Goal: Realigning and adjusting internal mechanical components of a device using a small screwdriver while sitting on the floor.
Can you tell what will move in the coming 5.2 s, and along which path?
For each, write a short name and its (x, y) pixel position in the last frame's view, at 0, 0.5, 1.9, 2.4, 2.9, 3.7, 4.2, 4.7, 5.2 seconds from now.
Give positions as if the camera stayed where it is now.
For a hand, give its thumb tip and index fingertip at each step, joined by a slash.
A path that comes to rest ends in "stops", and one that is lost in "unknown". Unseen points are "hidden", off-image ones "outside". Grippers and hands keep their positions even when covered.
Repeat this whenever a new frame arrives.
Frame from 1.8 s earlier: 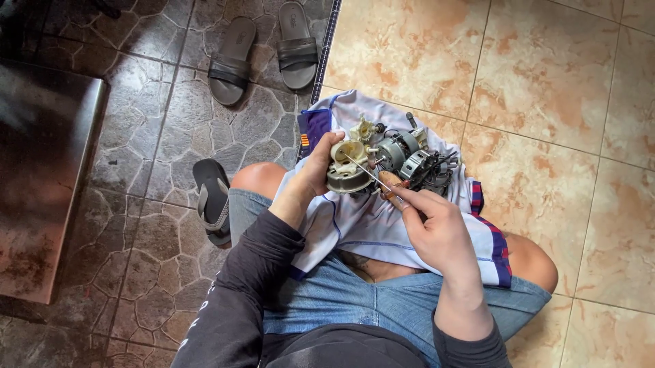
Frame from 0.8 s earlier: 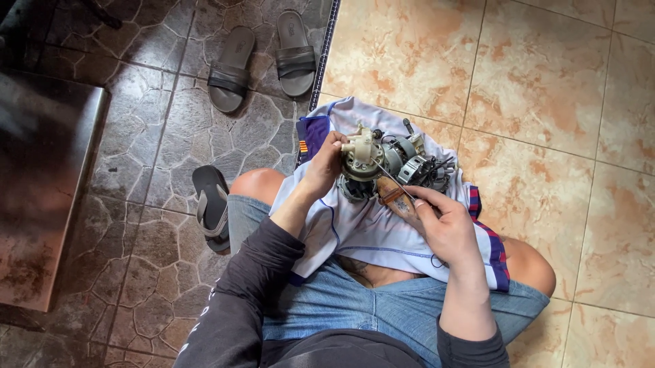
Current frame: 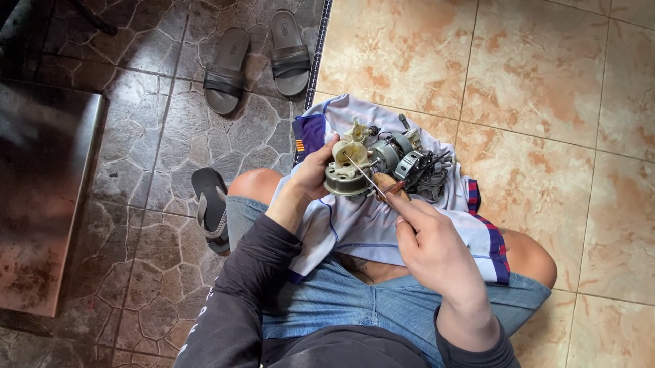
small red-handled screwdriver: (379, 190) (378, 188) (385, 185) (381, 182) (383, 180) (390, 177) (399, 181) (398, 182) (408, 183)
left hand: (334, 138)/(347, 154) (339, 137)/(344, 150) (336, 131)/(342, 146) (339, 135)/(343, 149) (340, 135)/(345, 149) (333, 135)/(339, 149) (331, 130)/(337, 144) (337, 135)/(345, 150) (340, 137)/(345, 151)
right hand: (404, 220)/(385, 198) (397, 213)/(380, 194) (395, 193)/(379, 184) (389, 195)/(378, 182) (386, 196)/(386, 175) (406, 191)/(397, 174) (431, 183)/(429, 202) (401, 191)/(416, 197) (433, 189)/(438, 178)

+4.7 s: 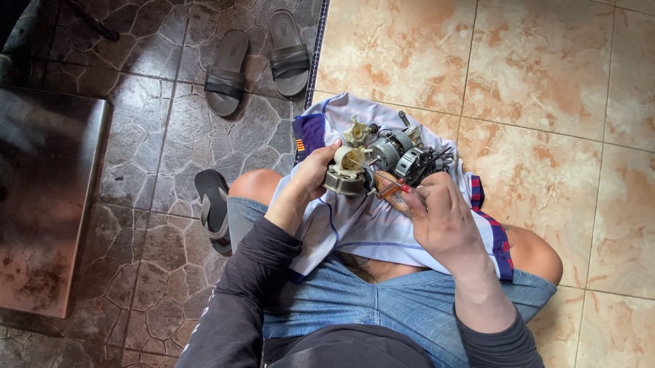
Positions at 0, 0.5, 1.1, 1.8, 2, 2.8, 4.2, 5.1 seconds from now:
small red-handled screwdriver: (397, 184) (408, 184) (397, 187) (394, 191) (403, 191) (396, 193) (400, 190) (401, 196)
right hand: (400, 193)/(416, 198) (432, 190)/(437, 179) (410, 204)/(414, 176) (403, 206)/(411, 197) (432, 218)/(425, 188) (411, 219)/(419, 199) (422, 208)/(425, 197) (419, 205)/(426, 200)

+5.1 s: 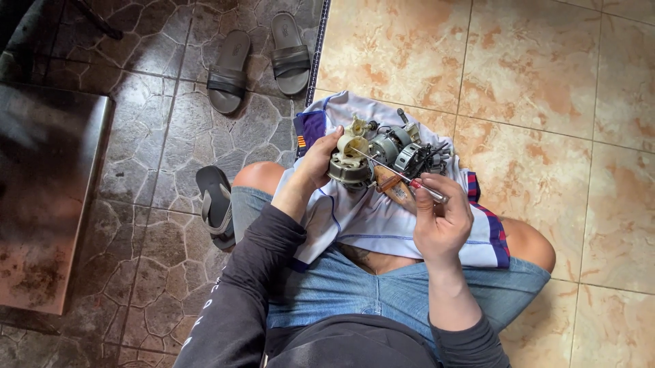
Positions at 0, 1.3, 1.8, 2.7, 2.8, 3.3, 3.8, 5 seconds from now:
small red-handled screwdriver: (403, 178) (466, 194) hidden hidden hidden hidden hidden hidden
motor end cover with cream gearbox: (350, 160) (353, 166) (352, 166) (353, 164) (357, 168) (361, 173) (388, 165) (353, 147)
left hand: (341, 127)/(350, 140) (343, 130)/(350, 144) (346, 134)/(352, 149) (344, 137)/(352, 146) (350, 142)/(356, 154) (351, 139)/(361, 151) (363, 143)/(365, 123) (339, 128)/(366, 125)
right hand: (420, 186)/(427, 181) (474, 190)/(483, 184) (356, 161)/(361, 155) (383, 143)/(382, 143) (365, 147)/(375, 138) (361, 172)/(373, 157) (401, 155)/(409, 155) (398, 213)/(401, 214)

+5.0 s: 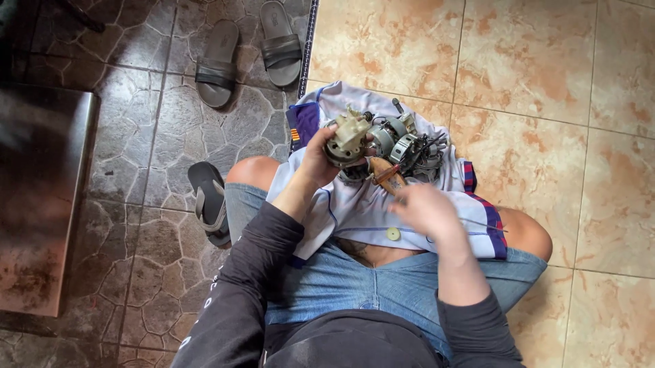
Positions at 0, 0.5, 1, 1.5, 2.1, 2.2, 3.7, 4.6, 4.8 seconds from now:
small red-handled screwdriver: hidden hidden hidden (425, 187) (413, 177) (404, 179) (383, 180) (384, 175) (383, 181)
small cream plastic gear: (393, 234) (386, 203) (378, 168) (374, 172) stops
left hand: (333, 121)/(361, 117) (321, 120)/(360, 123) (337, 129)/(356, 117) (325, 118)/(340, 104) (334, 126)/(342, 106) (336, 129)/(344, 108) (341, 132)/(341, 121) (341, 132)/(339, 121) (347, 135)/(345, 122)
right hand: (394, 205)/(397, 207) (389, 223)/(386, 227) (388, 177)/(400, 156) (437, 181)/(427, 183) (460, 187)/(446, 186) (446, 188)/(435, 189) (397, 188)/(397, 199) (402, 180)/(406, 193) (398, 185)/(382, 185)

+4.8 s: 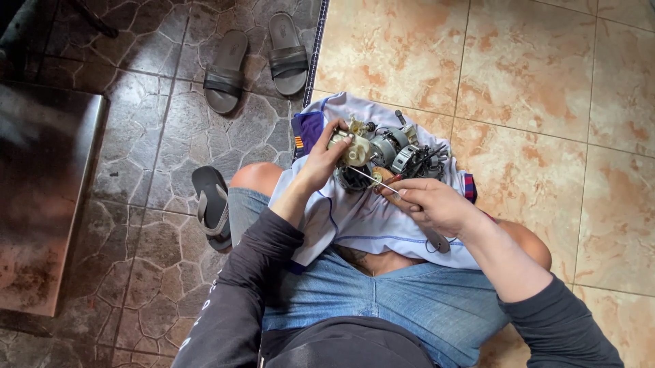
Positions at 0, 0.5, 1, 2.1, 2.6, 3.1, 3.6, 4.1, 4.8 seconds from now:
small red-handled screwdriver: (387, 187) (378, 187) (387, 191) (404, 172) (400, 181) (401, 171) (400, 178) stops
left hand: (353, 141)/(351, 128) (349, 143)/(349, 133) (353, 142)/(354, 127) (342, 132)/(342, 120) stops
right hand: (402, 192)/(386, 191) (399, 203)/(380, 187) (409, 196)/(387, 196) (432, 173)/(430, 164) (416, 195)/(431, 190) (441, 186)/(445, 177) (435, 193)/(451, 184) (432, 197)/(456, 184) (435, 194)/(472, 181)

